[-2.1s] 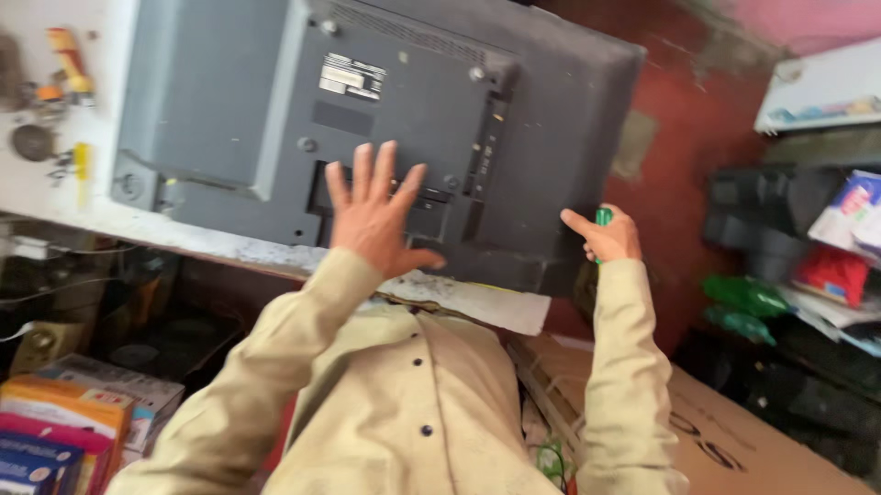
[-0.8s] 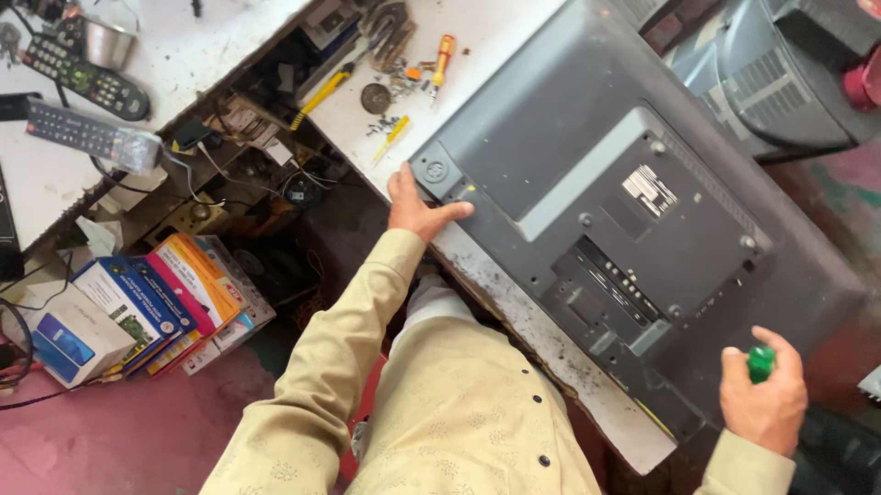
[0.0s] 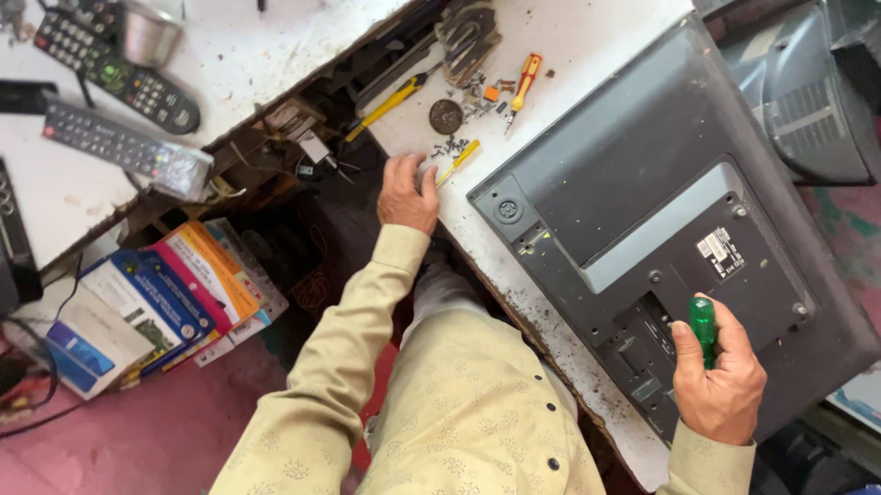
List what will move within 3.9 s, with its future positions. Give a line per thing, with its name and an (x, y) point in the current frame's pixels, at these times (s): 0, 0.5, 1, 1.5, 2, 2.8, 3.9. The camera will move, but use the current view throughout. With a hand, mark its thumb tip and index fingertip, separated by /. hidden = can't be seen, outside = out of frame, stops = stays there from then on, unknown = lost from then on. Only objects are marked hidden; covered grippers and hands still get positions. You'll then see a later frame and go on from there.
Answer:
green-handled screwdriver: (702, 325) (772, 385) (767, 409) (807, 407) (836, 371) (852, 235) (832, 205)
small dark screw: hidden hidden (613, 295) (650, 306) (664, 295) (801, 184) (793, 173)
left hand: (435, 168)/(424, 152) (437, 157)/(430, 156) (603, 280)/(614, 281) (649, 296)/(658, 304) (661, 289)/(668, 293) (678, 248)/(685, 191) (678, 248)/(686, 191)
right hand: (675, 321)/(704, 301) (748, 375)/(773, 369) (759, 410)/(828, 430) (811, 408)/(868, 432) (831, 371)/outside (833, 239)/outside (807, 213)/outside

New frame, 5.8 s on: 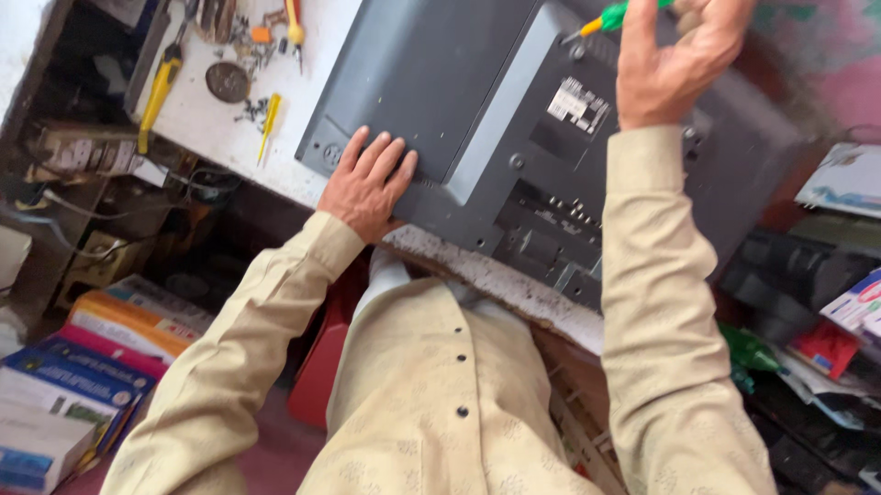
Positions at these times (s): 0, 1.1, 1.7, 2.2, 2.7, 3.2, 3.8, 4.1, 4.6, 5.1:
green-handled screwdriver: (615, 15) outside outside (629, 10) outside (560, 82) (432, 181) (422, 183) (358, 167) (300, 143)
small dark screw: hidden hidden hidden hidden hidden (386, 180) (399, 189) (399, 192) (285, 172) (249, 146)
left hand: (404, 227)/(413, 150) (240, 134)/(214, 109) (228, 103)/(220, 99) (251, 141)/(246, 148) (311, 184)/(309, 180) (374, 193)/(378, 182) (390, 193)/(393, 183) (389, 196)/(391, 187) (347, 184)/(340, 159) (333, 137)/(291, 147)
right hand: outside outside outside outside outside (558, 77)/(647, 28) (432, 182)/(480, 142) (423, 184)/(466, 145) (367, 171)/(382, 144) (315, 142)/(297, 130)

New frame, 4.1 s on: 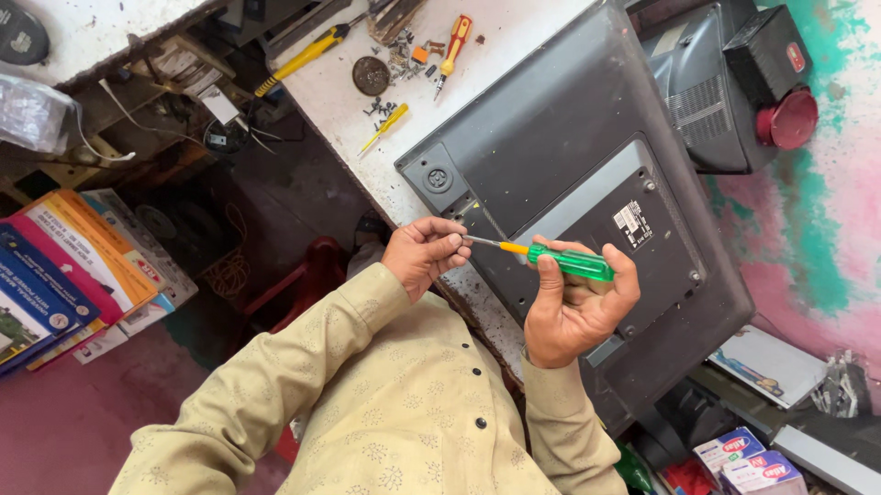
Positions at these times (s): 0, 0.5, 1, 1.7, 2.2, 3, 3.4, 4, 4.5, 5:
green-handled screwdriver: (549, 256) (509, 223) (452, 177) (432, 155) (437, 163) (424, 167) (430, 161) (441, 158) stops
small dark screw: (465, 238) (435, 196) (401, 157) (390, 152) hidden hidden hidden hidden hidden hidden
left hand: (454, 238)/(459, 230) (433, 214)/(430, 190) (442, 172)/(393, 160) (440, 176)/(391, 160) (441, 182)/(391, 161) (441, 184)/(404, 144) (442, 184)/(405, 144) (446, 184)/(409, 149) stops
right hand: (545, 255)/(608, 246) (506, 226)/(555, 219) (455, 179)/(471, 171) (460, 162)/(463, 124) (443, 153)/(468, 162) (432, 182)/(445, 179) (447, 173)/(436, 149) (455, 151)/(469, 133) (446, 159)/(469, 163) (447, 157)/(480, 175)

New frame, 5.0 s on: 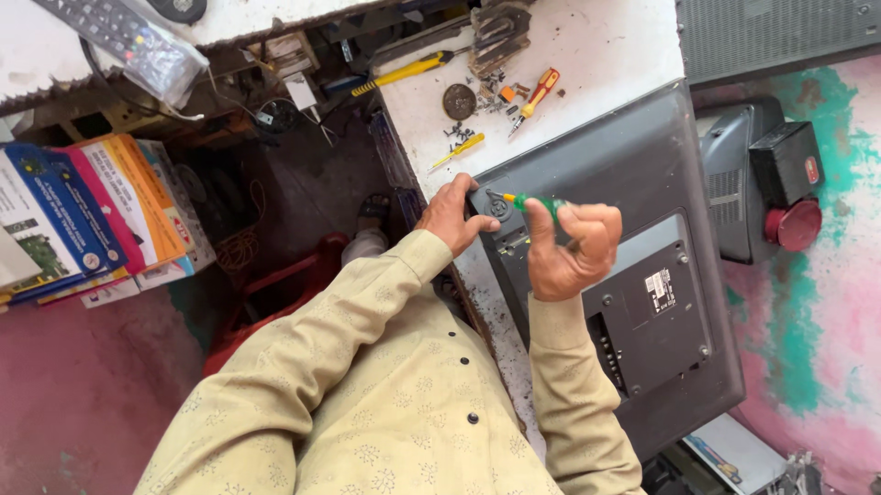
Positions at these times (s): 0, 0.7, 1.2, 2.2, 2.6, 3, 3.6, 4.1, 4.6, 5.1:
green-handled screwdriver: (527, 202) (524, 198) (529, 197) (522, 197) (523, 203) (535, 206) (583, 339) (624, 412) (641, 433) (634, 419)
left hand: (502, 224)/(475, 184) (447, 163)/(443, 150) (453, 128)/(450, 129) (472, 222)/(467, 229) (494, 212)/(467, 216) (495, 221)/(470, 221) (465, 270)/(461, 270) (496, 326)/(507, 325) (503, 337)/(503, 336) (516, 332)/(527, 332)
right hand: (532, 202)/(561, 225) (530, 202)/(550, 220) (529, 201)/(555, 215) (526, 213)/(555, 197) (532, 223)/(528, 194) (530, 204)/(543, 204) (587, 351)/(602, 334) (644, 425)/(663, 412) (662, 450)/(682, 440) (652, 435)/(678, 424)

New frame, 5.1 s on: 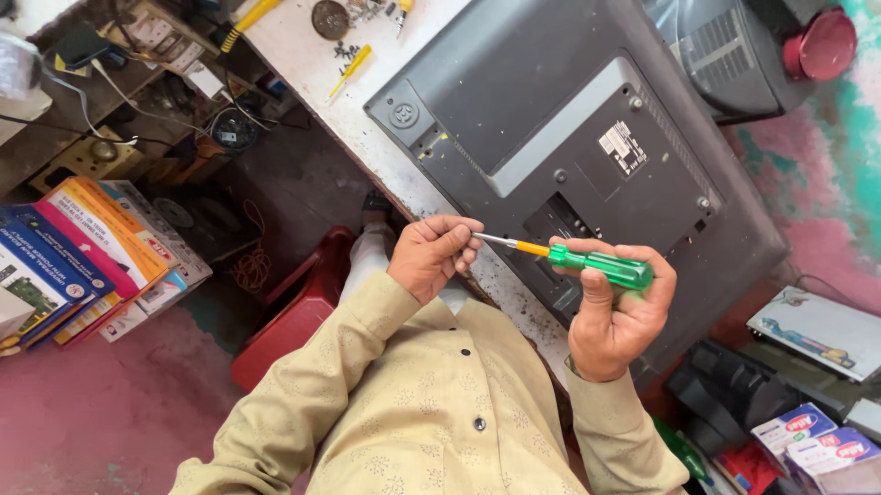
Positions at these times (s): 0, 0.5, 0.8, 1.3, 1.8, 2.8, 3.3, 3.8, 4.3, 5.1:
green-handled screwdriver: (570, 258) (548, 244) (540, 224) (525, 192) (483, 161) (440, 137) (445, 147) stops
small dark screw: (474, 234) (465, 221) (457, 213) (451, 200) (407, 133) hidden hidden hidden hidden hidden
left hand: (462, 229)/(475, 227) (455, 217)/(468, 215) (450, 209)/(461, 209) (443, 194)/(455, 195) (415, 176)/(420, 171) (373, 149)/(369, 146) (328, 43)/(329, 30) (343, 52)/(346, 51) (320, 58)/(315, 52) (389, 187)/(394, 182)
right hand: (591, 267)/(623, 249) (567, 253)/(597, 235) (554, 225)/(590, 213) (538, 191)/(574, 174) (493, 170)/(517, 155) (452, 141)/(469, 108) (450, 169)/(471, 164) (456, 156)/(486, 160) (445, 155)/(476, 156) (451, 146)/(482, 159)

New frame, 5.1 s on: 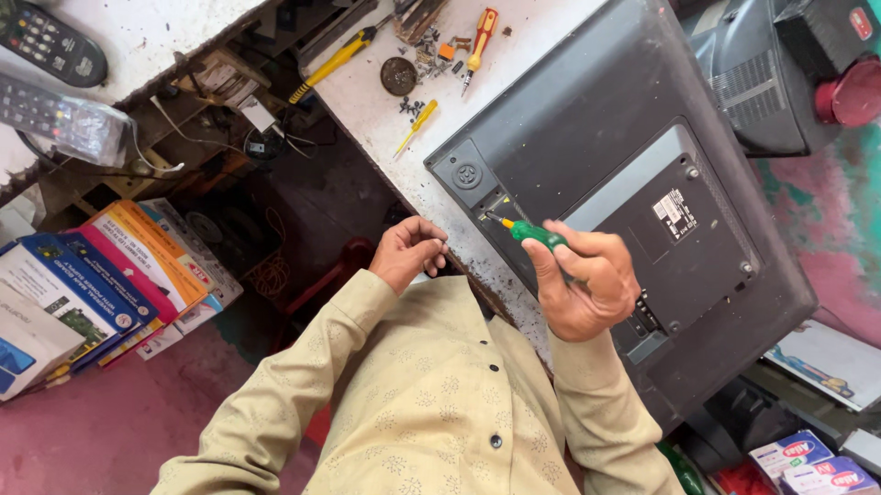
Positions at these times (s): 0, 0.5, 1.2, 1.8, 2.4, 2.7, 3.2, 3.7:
green-handled screwdriver: (529, 234) (528, 231) (524, 246) (664, 433) outside outside outside (711, 486)
small dark screw: hidden hidden hidden (530, 338) (630, 468) (710, 475) (703, 461) (694, 454)
left hand: (442, 239)/(446, 235) (444, 253)/(442, 248) (449, 258)/(456, 251) (522, 331)/(529, 329) (626, 465)/(630, 460) (591, 446)/(590, 429) (568, 427)/(567, 413) (569, 424)/(566, 409)
right hand: (531, 236)/(563, 256) (527, 242)/(552, 254) (491, 249)/(527, 252) (646, 427)/(715, 456) outside outside (703, 488)/outside (694, 475)/outside

